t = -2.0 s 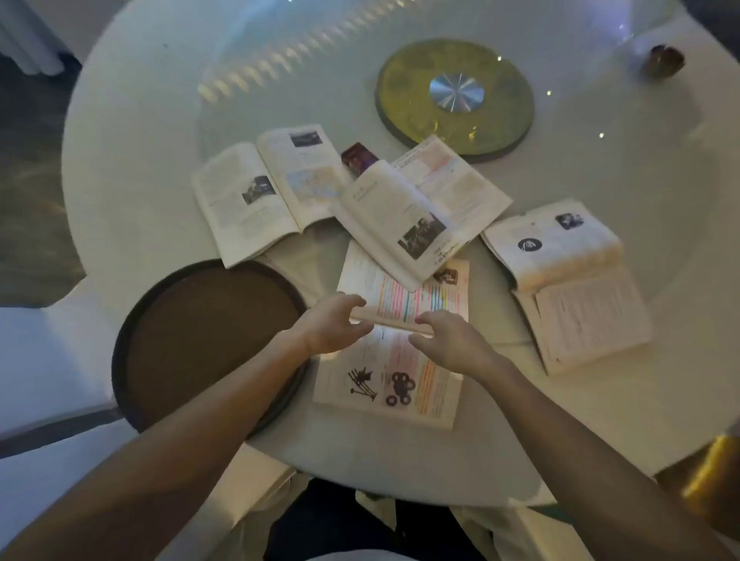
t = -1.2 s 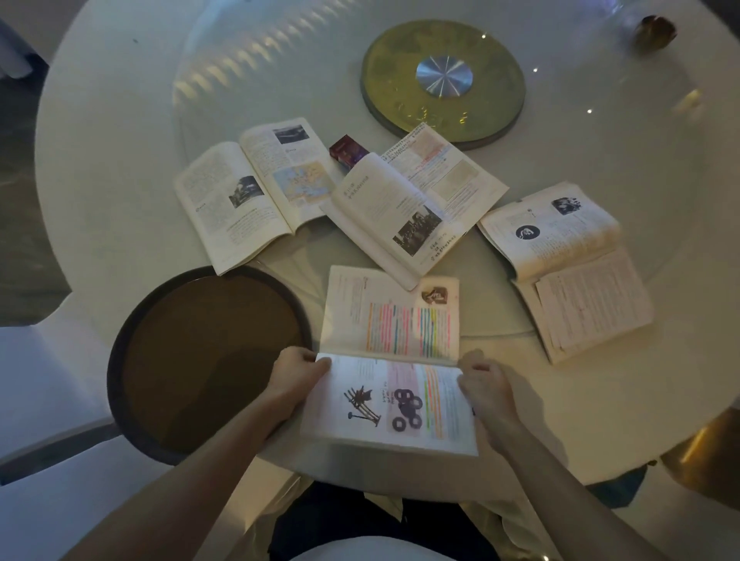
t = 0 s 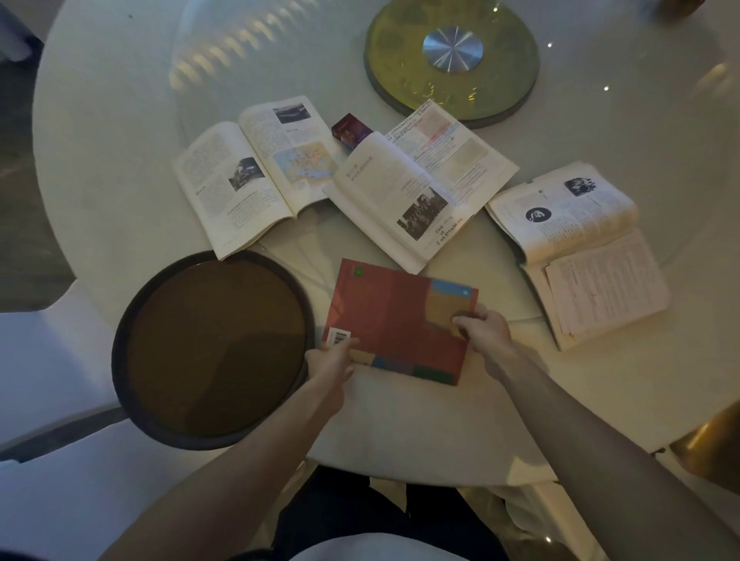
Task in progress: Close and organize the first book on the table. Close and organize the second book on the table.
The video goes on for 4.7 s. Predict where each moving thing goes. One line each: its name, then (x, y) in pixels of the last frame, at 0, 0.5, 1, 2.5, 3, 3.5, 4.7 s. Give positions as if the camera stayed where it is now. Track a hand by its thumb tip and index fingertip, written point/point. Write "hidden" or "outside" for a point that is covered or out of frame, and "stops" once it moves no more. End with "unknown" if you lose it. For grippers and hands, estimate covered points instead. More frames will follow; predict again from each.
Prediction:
Chinese history textbook with horses on cover: (400, 322) (431, 322) (438, 293) (428, 291) (431, 274) stops
world history textbook with ship on cover: (579, 251) (579, 251) (579, 251) (579, 251) (585, 250) (588, 259) (632, 287)
left hand: (359, 339)/(339, 344) (401, 369)/(393, 315) (408, 291)/(416, 292) (427, 261)/(410, 243) (547, 239)/(524, 239) (549, 249)/(536, 248) (616, 275)/(609, 273)
right hand: (456, 324)/(455, 316) (490, 323)/(489, 311) (504, 274)/(483, 284) (507, 290)/(500, 296) (625, 314)/(624, 321) (625, 312)/(617, 321) (668, 296)/(648, 297)

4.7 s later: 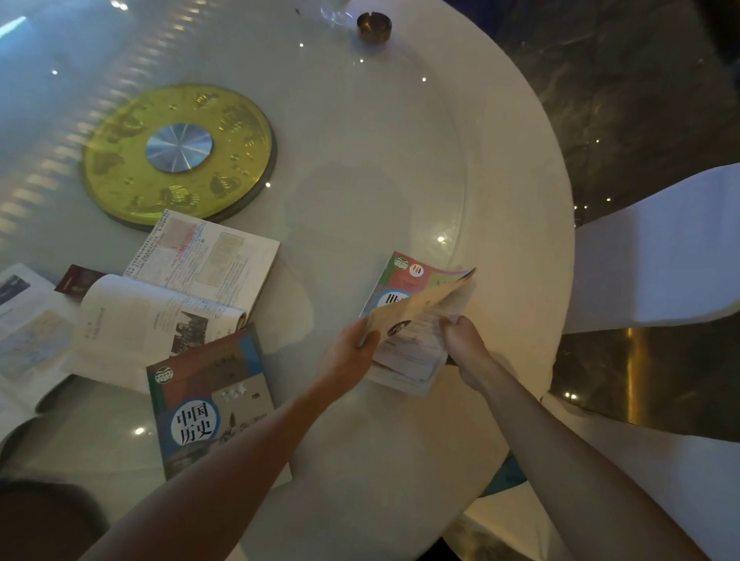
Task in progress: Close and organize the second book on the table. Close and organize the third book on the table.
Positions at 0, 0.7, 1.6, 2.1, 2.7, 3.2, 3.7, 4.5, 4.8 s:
world history textbook with ship on cover: (414, 320) (403, 311) (224, 427) (229, 425) stops
Chinese history textbook with yellow painting cover: (176, 298) (176, 298) (176, 298) (176, 298) (164, 295) (187, 279) (210, 266) (191, 257) (163, 267)
left hand: (375, 333)/(379, 324) (357, 329)/(341, 314) (171, 482)/(164, 478) (157, 463)/(163, 461) (113, 354)/(118, 365) (98, 286)/(100, 282) (121, 267)/(119, 275) (170, 278)/(190, 269) (120, 307)/(138, 307)
right hand: (443, 316)/(434, 320) (434, 316)/(428, 300) (251, 419)/(239, 416) (257, 402)/(254, 408) (215, 266)/(226, 244) (249, 259)/(267, 235) (289, 259)/(281, 252) (206, 253)/(203, 248) (187, 271)/(176, 257)

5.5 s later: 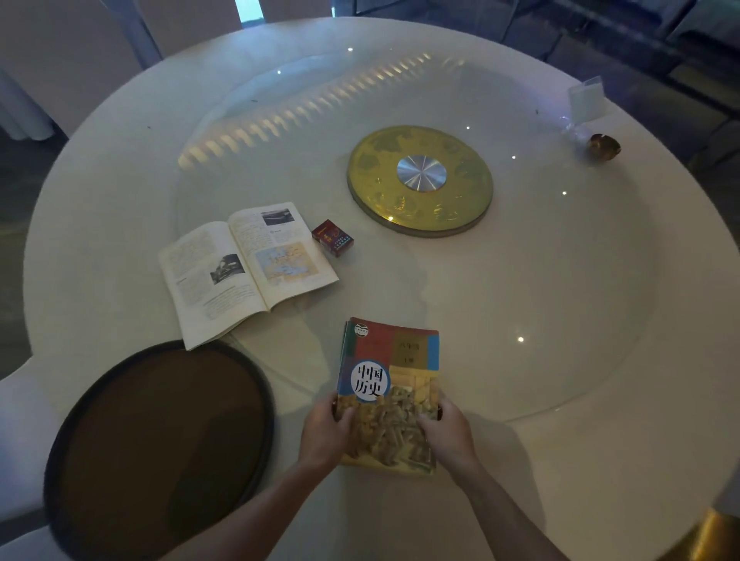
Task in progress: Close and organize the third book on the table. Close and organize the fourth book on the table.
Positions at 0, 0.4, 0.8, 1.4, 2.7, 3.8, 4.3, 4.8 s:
Chinese history textbook with yellow painting cover: (387, 396) (383, 397) (386, 396) (392, 346) (399, 333) stops
world history book with plain beige cover: (247, 270) (247, 270) (247, 270) (247, 270) (242, 271) (250, 267) (311, 312) (392, 335)
left hand: (352, 410)/(350, 401) (342, 422)/(344, 413) (351, 423)/(359, 415) (361, 366)/(366, 363) (172, 307)/(173, 306) (238, 307)/(257, 291) (282, 339)/(272, 340) (350, 344)/(345, 336)
right hand: (419, 412)/(416, 400) (422, 430)/(422, 421) (424, 427)/(424, 418) (432, 371)/(435, 352) (297, 257)/(307, 270) (247, 264)/(254, 264) (329, 319)/(321, 293) (431, 341)/(419, 333)

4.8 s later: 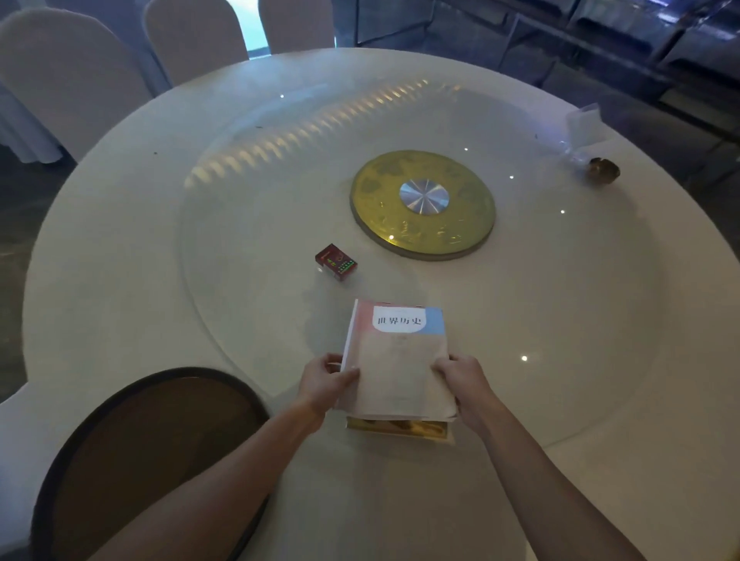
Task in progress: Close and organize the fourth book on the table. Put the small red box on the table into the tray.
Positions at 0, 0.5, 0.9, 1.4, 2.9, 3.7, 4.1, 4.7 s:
small red box: (335, 261) (335, 261) (335, 261) (335, 261) (335, 261) (331, 265) (285, 299) (212, 425)
left hand: (355, 373)/(349, 364) (357, 378)/(357, 376) (357, 379)/(358, 387) (357, 357)/(355, 355) (347, 336)/(338, 326) (321, 264)/(314, 262) (272, 300)/(263, 288) (198, 417)/(204, 405)
right hand: (438, 370)/(425, 360) (440, 375)/(437, 377) (438, 380)/(434, 380) (439, 349)/(444, 346) (426, 301)/(434, 294) (345, 273)/(348, 272) (295, 317)/(298, 310) (205, 446)/(201, 445)

